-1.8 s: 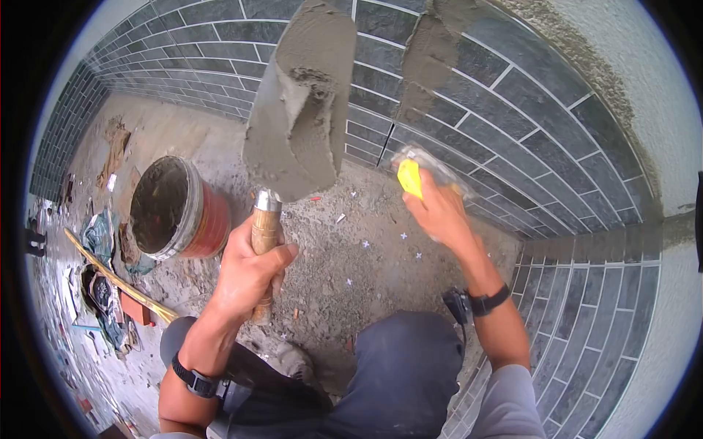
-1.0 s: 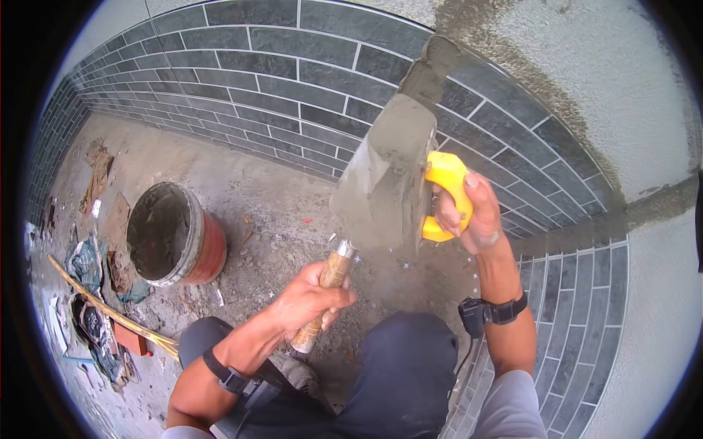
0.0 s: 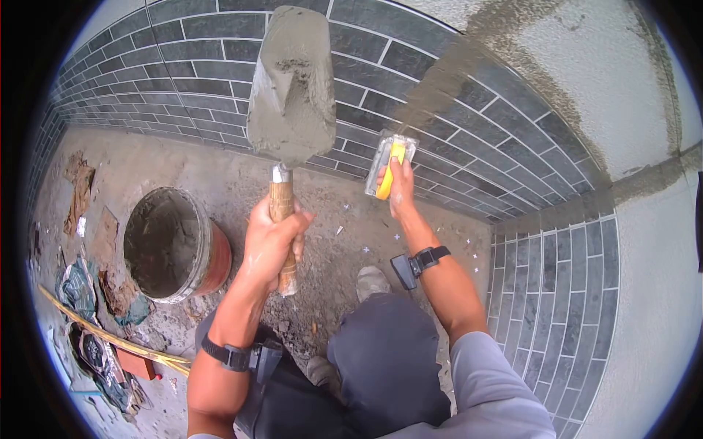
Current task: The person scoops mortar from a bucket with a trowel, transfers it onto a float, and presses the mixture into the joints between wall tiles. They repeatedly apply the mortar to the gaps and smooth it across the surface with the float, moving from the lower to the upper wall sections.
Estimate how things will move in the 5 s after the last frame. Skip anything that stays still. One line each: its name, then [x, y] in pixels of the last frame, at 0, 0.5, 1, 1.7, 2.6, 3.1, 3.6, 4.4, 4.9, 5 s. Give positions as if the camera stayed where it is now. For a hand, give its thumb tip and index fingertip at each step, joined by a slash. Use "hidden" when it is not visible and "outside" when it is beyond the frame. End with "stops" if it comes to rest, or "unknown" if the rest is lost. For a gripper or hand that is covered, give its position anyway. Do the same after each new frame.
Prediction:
steel trowel with wooden handle: [289, 134] [305, 172] [310, 180] [322, 210] [291, 192] [291, 200] [316, 211] [302, 217] [305, 214] [308, 214]
grout float with yellow handle: [391, 165] [409, 165] [437, 162] [400, 207] [380, 190] [388, 185] [401, 194] [398, 183] [401, 174] [407, 165]
left hand: [309, 214]/[296, 214] [308, 244]/[298, 238] [312, 250]/[300, 244] [316, 268]/[307, 262] [296, 250]/[285, 247] [292, 259]/[282, 254] [303, 263]/[296, 256] [283, 259]/[277, 250] [288, 261]/[283, 249] [292, 259]/[286, 248]
right hand: [394, 157]/[389, 160] [410, 176]/[413, 168] [416, 175]/[430, 161] [410, 194]/[400, 202] [367, 203]/[376, 196] [376, 197]/[385, 188] [392, 218]/[387, 197] [386, 198]/[391, 184] [386, 191]/[392, 179] [391, 180]/[399, 170]

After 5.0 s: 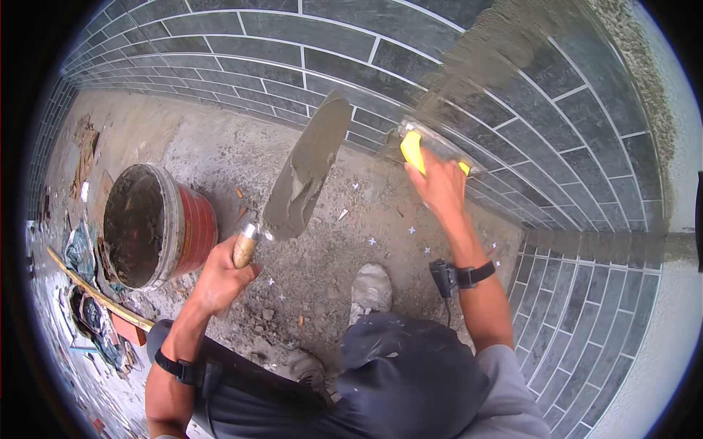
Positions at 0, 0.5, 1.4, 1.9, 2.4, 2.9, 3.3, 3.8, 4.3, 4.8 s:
steel trowel with wooden handle: [287, 209] [271, 204] [258, 194] [337, 214] [384, 212] [412, 220] [410, 206] [421, 212] [375, 206] [399, 224]
grout float with yellow handle: [434, 151] [397, 210] [402, 160] [411, 205] [500, 260] [487, 274] [509, 270] [462, 274] [549, 260] [486, 272]
left hand: [259, 269]/[255, 252] [251, 269]/[243, 257] [245, 263]/[238, 252] [305, 292]/[298, 283] [330, 286]/[329, 272] [358, 262]/[351, 242] [360, 269]/[353, 254] [369, 264]/[365, 251] [340, 280]/[334, 269] [363, 285]/[365, 267]
right hand: [409, 168]/[422, 157] [402, 194]/[401, 197] [405, 152]/[398, 145] [431, 208]/[435, 189] [514, 255]/[504, 248] [461, 299]/[475, 267] [488, 300]/[501, 274] [475, 269]/[467, 260] [552, 259]/[558, 254] [496, 267]/[496, 256]

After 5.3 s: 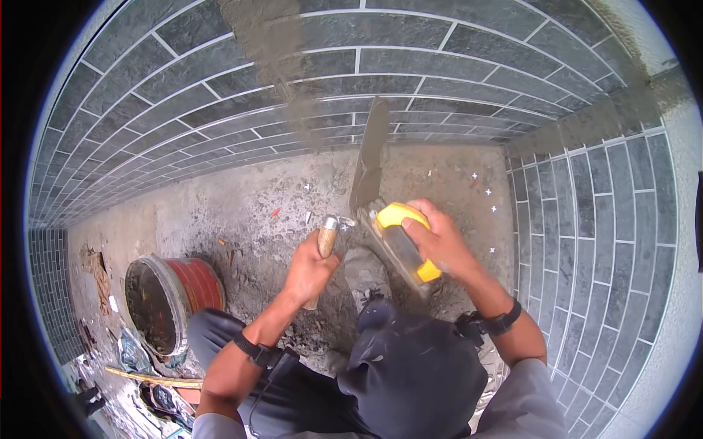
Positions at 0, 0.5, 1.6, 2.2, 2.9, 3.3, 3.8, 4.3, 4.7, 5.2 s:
steel trowel with wooden handle: [360, 200] [331, 219] [326, 226] [323, 223] [333, 220] [344, 221] [319, 217] [319, 219] [319, 222] [309, 223]
grout float with yellow handle: [403, 244] [525, 182] [538, 141] [537, 137] [490, 157] [415, 207] [512, 154] [501, 143] [472, 149] [526, 137]
left hand: [337, 255]/[328, 246] [321, 288]/[313, 279] [318, 293]/[311, 288] [317, 290]/[309, 286] [323, 287]/[317, 281] [328, 285]/[321, 278] [315, 284]/[307, 277] [314, 286]/[305, 279] [314, 288]/[305, 281] [307, 290]/[296, 284]
right hand: [409, 217]/[406, 207] [539, 177]/[535, 171] [543, 142]/[551, 139] [541, 138]/[550, 136] [494, 152]/[502, 146] [418, 206]/[419, 183] [514, 155]/[526, 148] [503, 143]/[517, 133] [474, 149]/[486, 139] [542, 133]/[535, 132]

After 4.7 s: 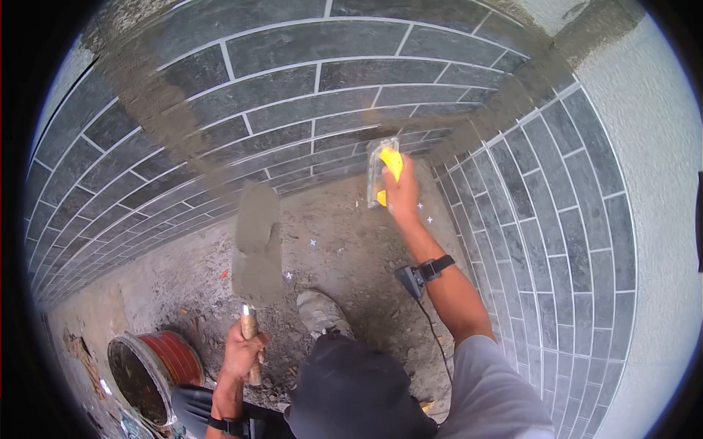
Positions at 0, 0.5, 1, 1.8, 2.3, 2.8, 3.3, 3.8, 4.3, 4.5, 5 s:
steel trowel with wooden handle: [257, 277] [249, 279] [250, 281] [213, 278] [205, 295] [206, 296] [211, 301] [209, 304] [215, 303] [215, 302] [208, 302]
grout float with yellow handle: [384, 171] [439, 143] [315, 246] [319, 275] [364, 159] [335, 168] [365, 161] [310, 178] [317, 179] [277, 200] [273, 187]
left hand: [268, 337]/[258, 332] [262, 341]/[252, 337] [261, 343]/[253, 340] [240, 338]/[232, 336] [235, 356]/[227, 354] [237, 358]/[228, 355] [239, 360]/[230, 357] [238, 359]/[230, 358] [243, 359]/[233, 358] [242, 358]/[232, 355] [237, 360]/[228, 357]
right hand: [386, 171]/[396, 158] [454, 134]/[447, 135] [306, 232]/[304, 213] [303, 260]/[307, 249] [366, 156]/[378, 151] [330, 171]/[344, 161] [386, 144]/[380, 144] [304, 188]/[320, 164] [333, 169]/[335, 156] [289, 183]/[293, 170] [265, 193]/[275, 170]

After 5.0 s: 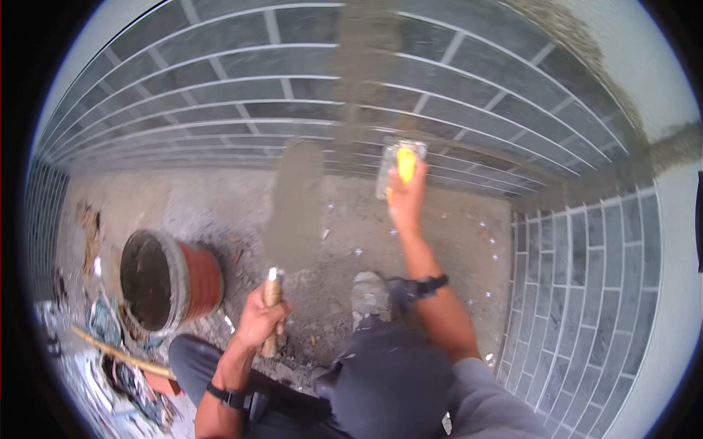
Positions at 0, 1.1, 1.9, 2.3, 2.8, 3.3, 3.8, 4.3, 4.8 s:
steel trowel with wooden handle: [290, 239] [278, 226] [254, 231] [261, 229] [261, 227] [261, 230] [237, 240] [239, 245] [242, 250]
grout float with yellow handle: [402, 167] [326, 287] [384, 152] [384, 168] [438, 176] [446, 180] [333, 195] [390, 154] [369, 169]
left hand: [291, 306]/[283, 299] [268, 275]/[259, 266] [268, 286]/[258, 282] [272, 286]/[262, 284] [272, 287]/[264, 285] [272, 285]/[263, 283] [254, 293]/[245, 291] [257, 300]/[247, 297] [260, 306]/[252, 301]
right hand: [394, 168]/[410, 153] [303, 258]/[298, 257] [371, 158]/[392, 146] [372, 172]/[391, 157] [431, 180]/[447, 170] [474, 178]/[466, 171] [342, 179]/[344, 167] [367, 176]/[364, 154] [355, 192]/[356, 170]

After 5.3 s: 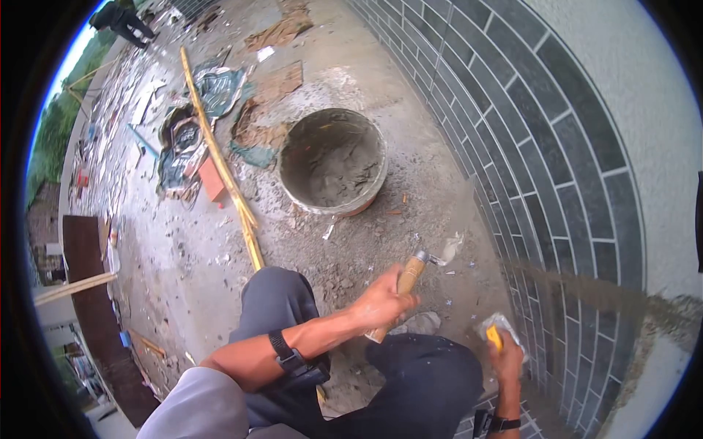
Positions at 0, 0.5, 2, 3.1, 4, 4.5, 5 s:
steel trowel with wooden handle: [434, 259] [310, 184] [311, 126] [339, 152] [326, 160] [328, 167] [306, 137]
grout float with yellow handle: [500, 338] [531, 366] [133, 148] [201, 144] [199, 144] [197, 148] [195, 149]
left hand: [419, 301]/[412, 283] [289, 304]/[300, 285] [137, 143]/[143, 144] [207, 159]/[219, 143] stops
right hand: [491, 344]/[500, 329] [522, 374]/[537, 344] [345, 137]/[335, 133] [325, 154]/[342, 159] [317, 180]/[329, 182] [314, 185]/[324, 190] [290, 152]/[308, 153]

